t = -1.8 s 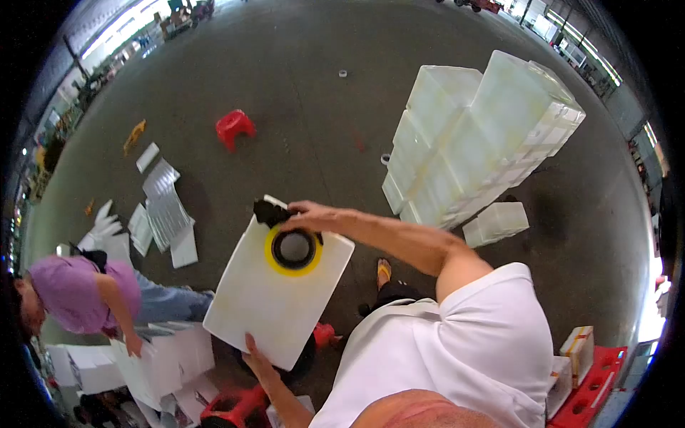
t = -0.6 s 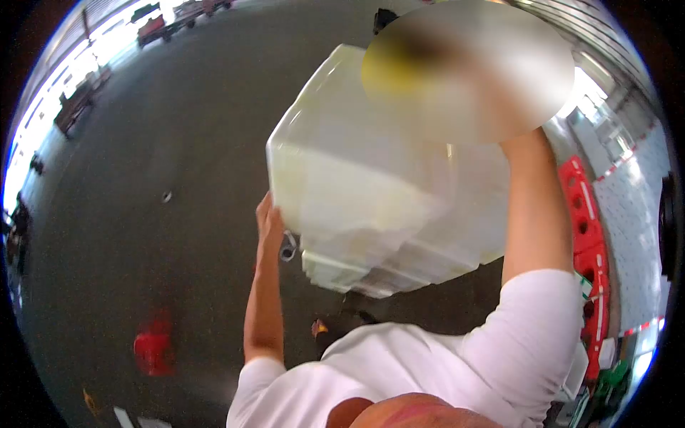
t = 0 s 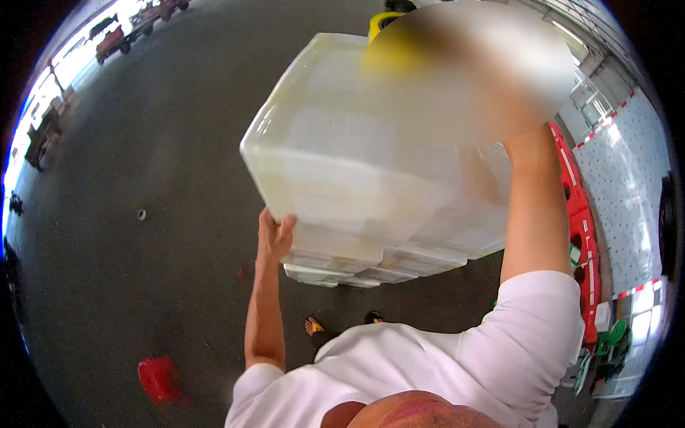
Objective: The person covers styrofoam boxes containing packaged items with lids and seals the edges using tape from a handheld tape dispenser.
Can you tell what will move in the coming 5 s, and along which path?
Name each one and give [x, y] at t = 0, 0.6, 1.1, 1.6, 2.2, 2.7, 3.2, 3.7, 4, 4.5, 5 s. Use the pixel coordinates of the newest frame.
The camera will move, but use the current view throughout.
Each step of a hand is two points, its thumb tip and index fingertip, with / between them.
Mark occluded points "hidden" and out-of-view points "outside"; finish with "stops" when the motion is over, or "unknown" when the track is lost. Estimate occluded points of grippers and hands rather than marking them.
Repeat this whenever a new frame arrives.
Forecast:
tape-wrapped white styrofoam box: [364, 150] [352, 209] [352, 209] hidden hidden hidden hidden hidden hidden hidden hidden
tape dispenser with yellow roll: [396, 41] hidden hidden [432, 402] outside outside outside outside outside outside outside
white styrofoam box with foil packages: hidden [477, 425] [477, 425] [477, 425] [477, 425] [478, 423] outside outside outside stops
left hand: [293, 218]/[288, 208] [302, 237]/[263, 232] [443, 411]/[445, 409] [478, 404]/[479, 398] [513, 415]/[516, 411] [493, 425]/[492, 424] outside outside outside outside outside
right hand: [411, 17]/[402, 36] [381, 82]/[366, 82] [413, 251]/[387, 245] [430, 412]/[422, 406] outside outside outside outside outside outside outside

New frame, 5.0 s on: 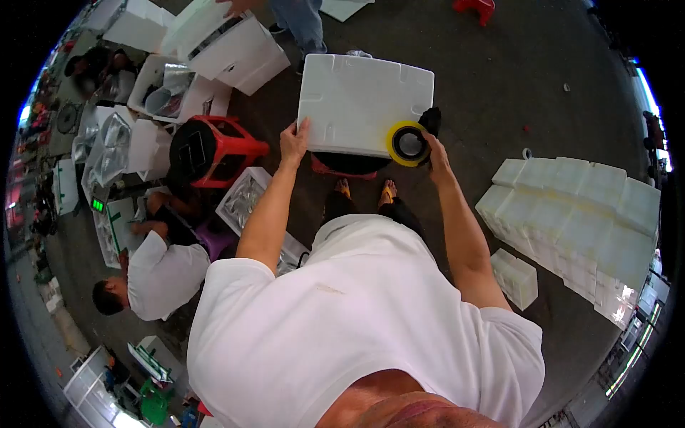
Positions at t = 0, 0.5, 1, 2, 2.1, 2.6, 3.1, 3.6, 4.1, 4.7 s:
tape dispenser with yellow roll: [410, 142] [417, 144] [416, 140] [450, 171] [448, 170] [456, 164] [436, 118] [438, 145] [439, 192] [431, 125]
white styrofoam box with foil packages: [362, 134] [364, 131] [369, 125] [396, 120] [395, 117] [391, 117] [380, 121] [381, 115] [382, 115] [381, 125]
white styrofoam lid: [365, 105] [366, 113] [356, 107] [347, 106] [348, 105] [345, 107] [323, 104] [322, 105] [317, 106] [324, 110]
round black turntable: [349, 163] [357, 166] [363, 165] [370, 161] [370, 161] [374, 162] [383, 139] [391, 119] [388, 128] hidden
left hand: [308, 118]/[307, 120] [319, 130]/[310, 125] [401, 154]/[400, 105] [414, 149]/[434, 129] [416, 149]/[435, 130] [418, 148]/[433, 129] [418, 103]/[415, 80] [416, 93]/[410, 74] [410, 84]/[400, 65] [419, 121]/[420, 101]
right hand: [426, 132]/[421, 132] [430, 133]/[428, 139] [428, 130]/[421, 132] [468, 167]/[454, 161] [465, 163]/[456, 158] [461, 149]/[454, 140] [443, 104]/[439, 96] [441, 130]/[436, 118] [441, 182]/[434, 167] [437, 111]/[433, 100]

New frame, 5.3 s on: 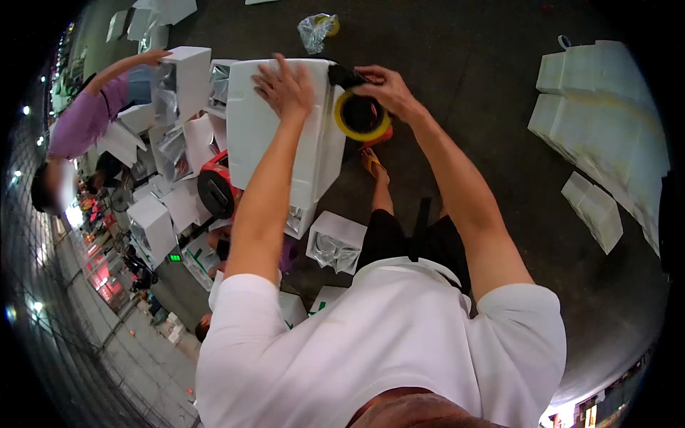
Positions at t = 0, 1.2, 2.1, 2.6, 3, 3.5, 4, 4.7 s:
tape dispenser with yellow roll: [360, 111] [406, 161] [351, 124] [349, 44] [343, 86] [370, 71] [353, 92] [412, 144]
white styrofoam box with foil packages: [305, 134] [314, 114] [312, 113] [305, 111] [301, 116] [307, 132] [308, 129] [328, 125]
white styrofoam lid: [275, 131] [286, 113] [276, 109] [277, 114] [271, 119] [275, 130] [276, 129] [300, 132]
round black turntable: hidden hidden hidden [337, 155] [340, 123] [344, 85] [352, 85] [363, 85]
left hand: [302, 68]/[277, 54] [335, 93]/[310, 71] [279, 57]/[261, 54] [320, 65]/[306, 49] [309, 103]/[295, 79] [321, 116]/[307, 88] [297, 101]/[276, 82] [352, 156]/[347, 115]
right hand: [353, 90]/[355, 71] [400, 144]/[392, 120] [361, 124]/[384, 104] [361, 30]/[380, 14] [355, 74]/[372, 54] [391, 68]/[412, 57] [364, 81]/[387, 66] [424, 126]/[429, 113]

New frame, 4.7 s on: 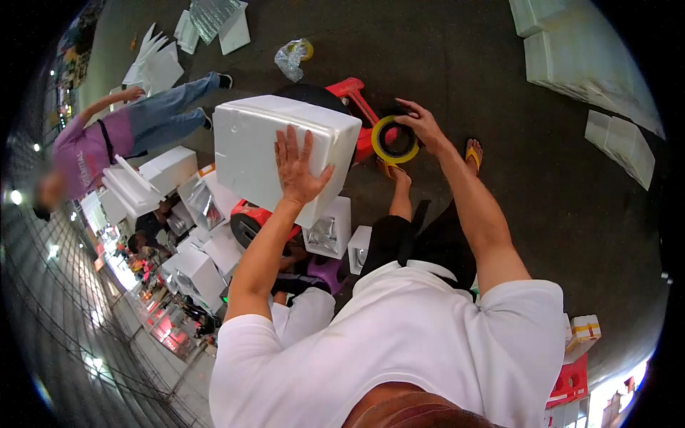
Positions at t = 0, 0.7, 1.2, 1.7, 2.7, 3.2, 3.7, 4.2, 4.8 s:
tape dispenser with yellow roll: [394, 137] [393, 164] [367, 140] [356, 116] [393, 187] [372, 129] [288, 87] [206, 138] [280, 236]
white styrofoam box with foil packages: [298, 148] [302, 130] [288, 138] [294, 148] [298, 143] [295, 146] [257, 165] [215, 210] [228, 192]
white styrofoam lid: [274, 163] [266, 147] [255, 142] [260, 153] [270, 159] [274, 165] [255, 166] [171, 184] [249, 230]
round black turntable: [316, 100] [338, 156] [329, 117] [302, 93] [325, 105] [308, 97] [271, 123] [262, 179] [256, 237]
left hand: [332, 169]/[309, 133] [293, 89]/[251, 84] [280, 107]/[248, 95] [312, 146]/[279, 116] [257, 98]/[224, 110] [233, 105]/[214, 129] [195, 162]/[199, 164] [173, 223]/[189, 206] [197, 225]/[205, 209]
right hand: [398, 115]/[402, 100] [382, 157]/[372, 138] [356, 131]/[349, 114] [347, 106]/[343, 92] [387, 180]/[377, 160] [385, 120]/[404, 118] [298, 69]/[289, 74] [202, 126]/[198, 129] [273, 225]/[263, 218]

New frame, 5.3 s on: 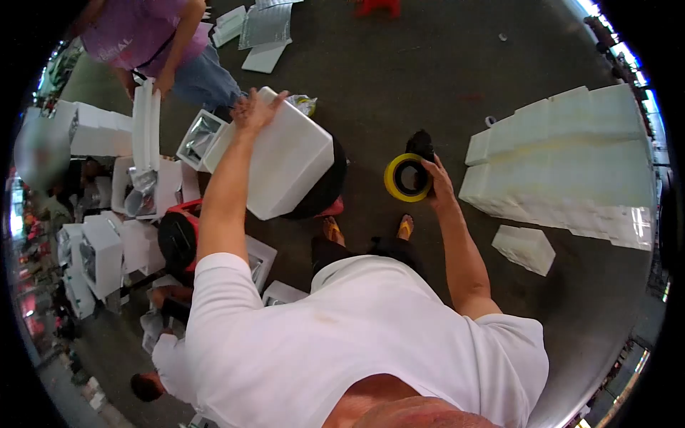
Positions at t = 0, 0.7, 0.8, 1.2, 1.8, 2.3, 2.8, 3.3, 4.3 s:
tape dispenser with yellow roll: [410, 174] [374, 153] [366, 163] [366, 197] [363, 181] [366, 169] [352, 162] [358, 208] [378, 148]
white styrofoam box with foil packages: [276, 155] [337, 138] [334, 138] [292, 158] [281, 177] [310, 160] [338, 157] [302, 157] [321, 140]
white styrofoam lid: [230, 150] [353, 115] [351, 117] [293, 107] [297, 138] [290, 145] [283, 154] [275, 165] hidden
round black turntable: [323, 182] [359, 164] [355, 164] [343, 158] [330, 141] [335, 143] [364, 167] [351, 152] [345, 171]
left hand: [285, 96]/[250, 90] [337, 153]/[352, 128] [334, 152]/[348, 129] [276, 96]/[256, 90] [253, 107]/[228, 114] [336, 193]/[338, 163] [340, 130]/[337, 109] [296, 97]/[280, 86] [335, 140]/[339, 117]
right hand: [426, 159]/[422, 151] [370, 139]/[365, 134] [359, 154]/[351, 146] [359, 186]/[351, 175] [359, 170]/[351, 159] [363, 160]/[355, 150] [352, 150]/[348, 142] [354, 198]/[348, 185] [369, 138]/[357, 128]

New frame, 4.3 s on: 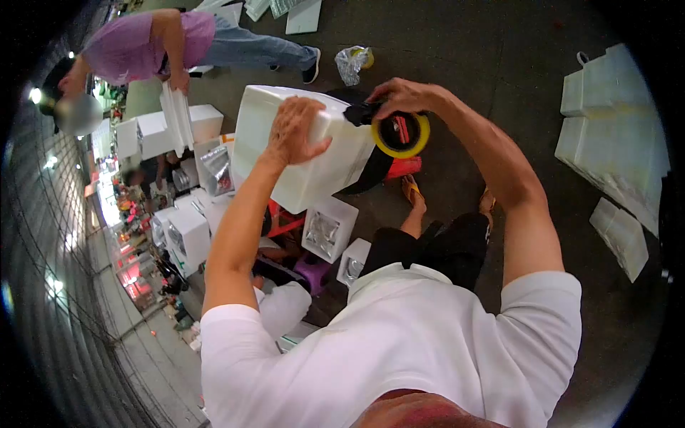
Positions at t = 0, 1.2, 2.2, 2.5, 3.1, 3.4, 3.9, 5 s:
tape dispenser with yellow roll: [397, 128] [369, 124] [371, 248] [369, 148] [251, 90] [227, 121] [390, 148] [410, 150]
white styrofoam box with foil packages: [305, 144] [315, 154] [313, 146] [305, 147] [268, 157] [249, 180] [294, 159] [323, 147]
white styrofoam lid: hidden [270, 154] [342, 116] [311, 104] [306, 183] [268, 150] [312, 121] [274, 137]
round black turntable: [364, 160] [375, 179] [372, 147] [354, 139] [323, 200] [323, 200] [337, 126] [377, 138]
left hand: [326, 137]/[322, 108] [336, 193]/[344, 163] [271, 78]/[261, 81] [249, 80]/[248, 84] [220, 181]/[243, 158] [213, 196]/[235, 174] [319, 204]/[286, 201] [291, 77]/[270, 78]
right hand: [377, 120]/[368, 105] [354, 109]/[351, 93] [356, 247]/[339, 229] [383, 137]/[404, 130] [245, 71]/[248, 79] [218, 97]/[219, 105] [402, 129]/[391, 135] [398, 142]/[395, 127]

